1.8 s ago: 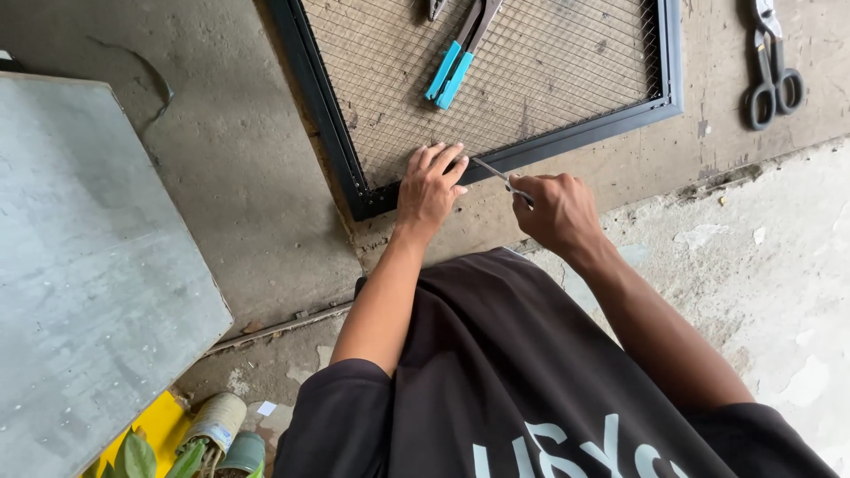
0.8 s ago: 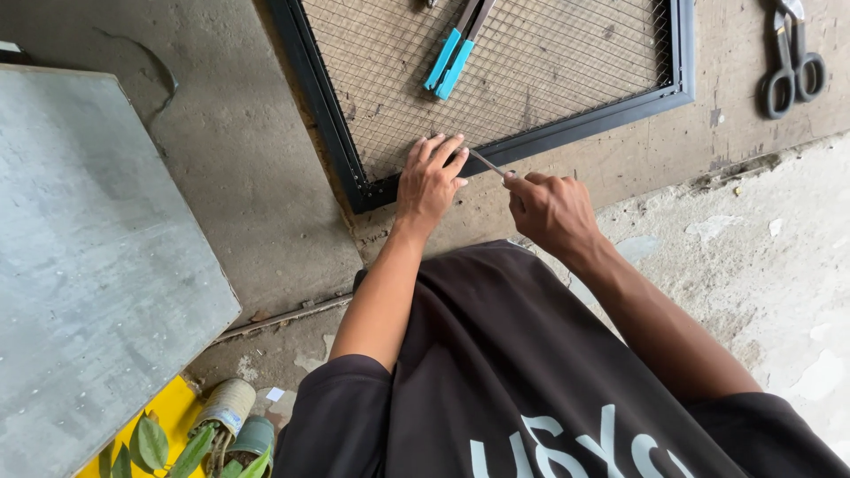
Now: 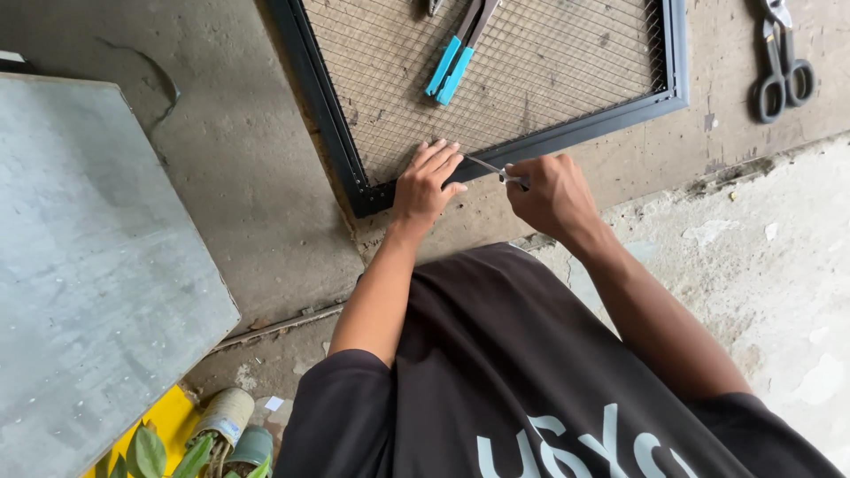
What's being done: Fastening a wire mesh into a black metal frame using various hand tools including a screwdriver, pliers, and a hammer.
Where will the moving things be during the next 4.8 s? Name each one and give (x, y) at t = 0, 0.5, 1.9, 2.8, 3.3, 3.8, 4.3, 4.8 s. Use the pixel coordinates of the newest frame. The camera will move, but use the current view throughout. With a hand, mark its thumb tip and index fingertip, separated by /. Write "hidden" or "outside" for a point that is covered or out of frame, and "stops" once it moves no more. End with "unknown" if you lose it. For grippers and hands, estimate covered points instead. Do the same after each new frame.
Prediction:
flathead screwdriver with dark clear handle: (505, 174) (496, 177) (491, 184) (476, 167) (484, 180) (462, 162) (477, 204) (489, 243)
left hand: (467, 188)/(462, 154) (469, 187)/(460, 157) (449, 188)/(449, 159) (449, 188)/(451, 160) (454, 188)/(446, 159) (452, 190)/(447, 160) (454, 191)/(455, 147) (464, 185)/(466, 138)
right hand: (517, 187)/(505, 178) (506, 185)/(495, 184) (501, 195)/(490, 190) (484, 183)/(485, 185) (496, 192)/(486, 184) (466, 171)/(472, 168) (504, 248)/(504, 243) (477, 257)/(474, 263)

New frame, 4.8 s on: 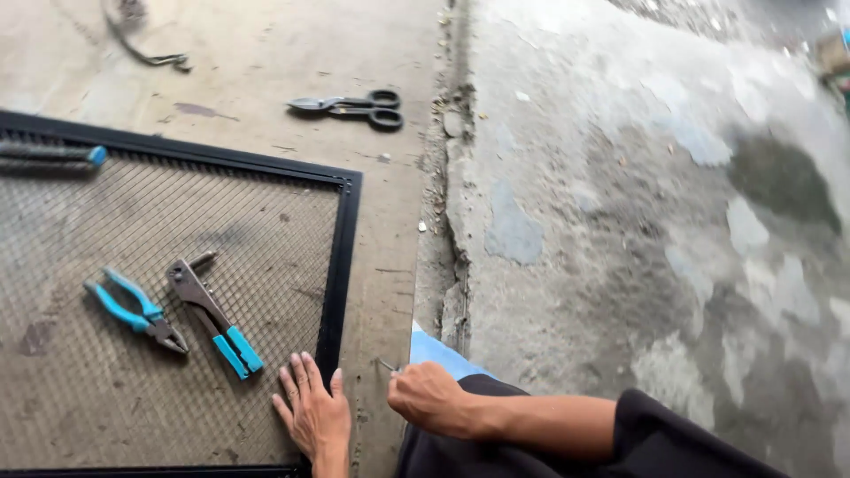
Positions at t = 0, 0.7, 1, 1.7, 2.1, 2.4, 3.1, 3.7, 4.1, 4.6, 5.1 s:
flathead screwdriver with dark clear handle: (397, 373) (413, 389) (420, 396) (335, 382) (329, 385) (315, 379) (330, 386) (306, 394) (321, 379) (324, 381) (325, 369)
left hand: (340, 374)/(302, 356) (345, 394)/(312, 369) (302, 424)/(309, 432) (337, 391)/(311, 382) (336, 390)/(314, 382) (336, 388)/(314, 382) (339, 390)/(310, 390) (335, 391)/(313, 392) (335, 391)/(310, 388) (335, 390)/(312, 386) (332, 414)/(297, 403)
right hand: (404, 390)/(409, 395) (435, 413)/(434, 415) (431, 415)/(423, 402) (346, 391)/(344, 390) (347, 389)/(341, 392) (332, 376)/(339, 376) (345, 389)/(338, 390) (330, 401)/(330, 405) (343, 374)/(353, 381) (351, 380)/(352, 385) (340, 362)/(335, 364)

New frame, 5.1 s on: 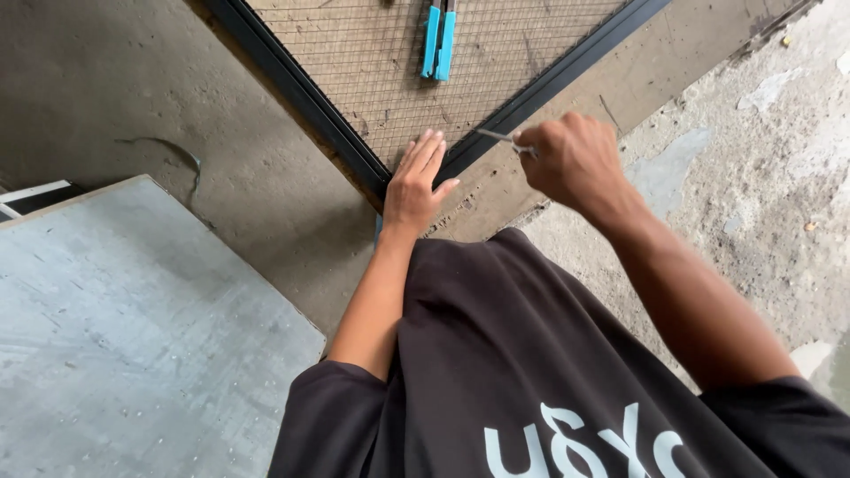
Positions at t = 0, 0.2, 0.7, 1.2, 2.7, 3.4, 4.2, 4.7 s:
flathead screwdriver with dark clear handle: (515, 141) (501, 165) (485, 145) (500, 143) (490, 166) (489, 168) (489, 170) (467, 169)
right hand: (538, 149)/(524, 145) (507, 182)/(503, 175) (508, 154)/(504, 156) (519, 150)/(509, 149) (505, 179)/(497, 182) (507, 185)/(489, 176) (500, 181)/(492, 171) (475, 197)/(473, 191)

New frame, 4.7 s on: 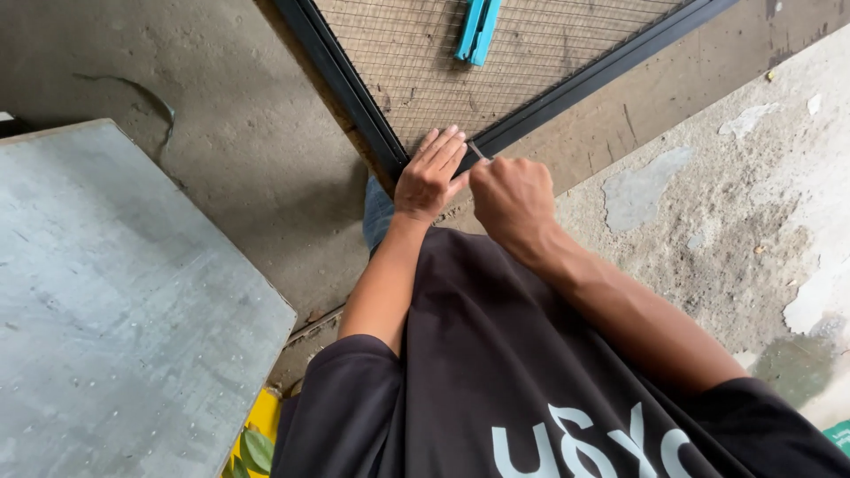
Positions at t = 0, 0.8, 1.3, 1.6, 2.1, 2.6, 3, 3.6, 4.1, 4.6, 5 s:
flathead screwdriver with dark clear handle: (486, 162) (503, 152) (511, 139) (515, 137) (534, 125) (508, 172) (504, 173) (504, 157) (498, 168) (497, 157) (498, 161)
left hand: (474, 163)/(464, 144) (476, 167)/(470, 140) (476, 167)/(470, 139) (475, 167)/(470, 139) (461, 173)/(452, 141) stops
right hand: (491, 192)/(489, 185) (515, 174)/(514, 175) (533, 151)/(528, 146) (525, 147)/(516, 142) (551, 141)/(540, 133) (513, 190)/(509, 188) (513, 193)/(506, 194) (521, 168)/(512, 169) (506, 181)/(497, 179) (512, 171)/(516, 181) (519, 172)/(516, 182)

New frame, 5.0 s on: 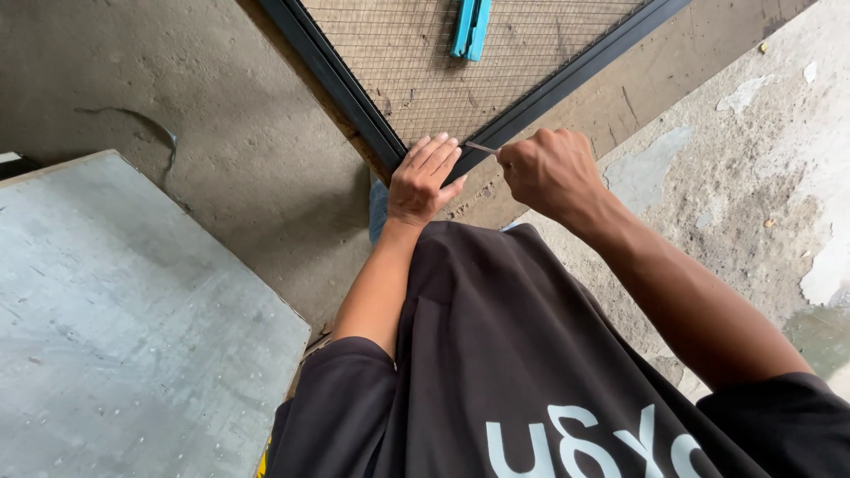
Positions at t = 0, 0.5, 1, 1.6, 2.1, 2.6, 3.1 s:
flathead screwdriver with dark clear handle: (501, 154) (502, 154) (491, 145) (495, 130) (474, 279) (473, 246) (478, 187)
left hand: (467, 170)/(459, 149) (465, 171)/(457, 149) (453, 186)/(456, 150) (341, 334)/(335, 314) (321, 267)/(307, 279) (390, 244)/(405, 203) (433, 202)/(444, 151)
right hand: (523, 164)/(520, 173) (524, 160)/(518, 171) (502, 138)/(491, 154) (502, 146)/(502, 154) (461, 313)/(481, 293) (472, 278)/(481, 250) (457, 212)/(492, 185)

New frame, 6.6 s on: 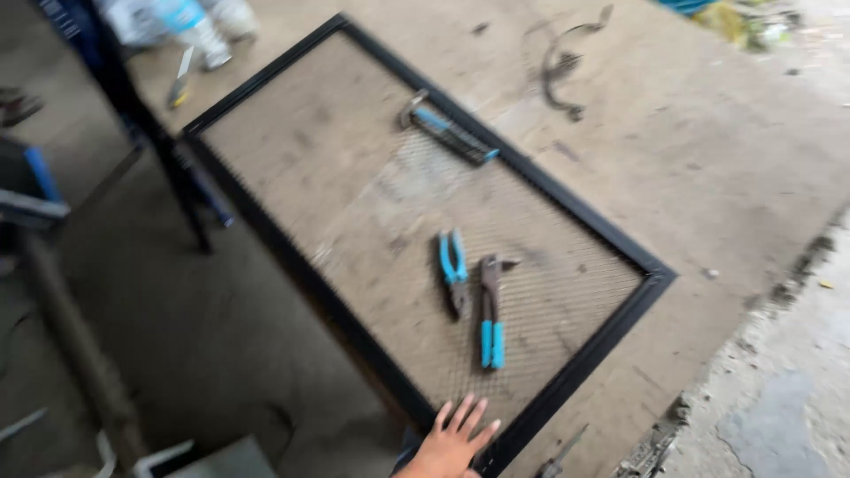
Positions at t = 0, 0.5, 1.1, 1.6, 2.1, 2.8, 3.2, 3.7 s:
left hand: outside/(498, 423) (395, 373)/(347, 372) (389, 375)/(362, 377) (408, 378)/(403, 348) (442, 457)/(474, 430) (465, 464)/(475, 429) stops

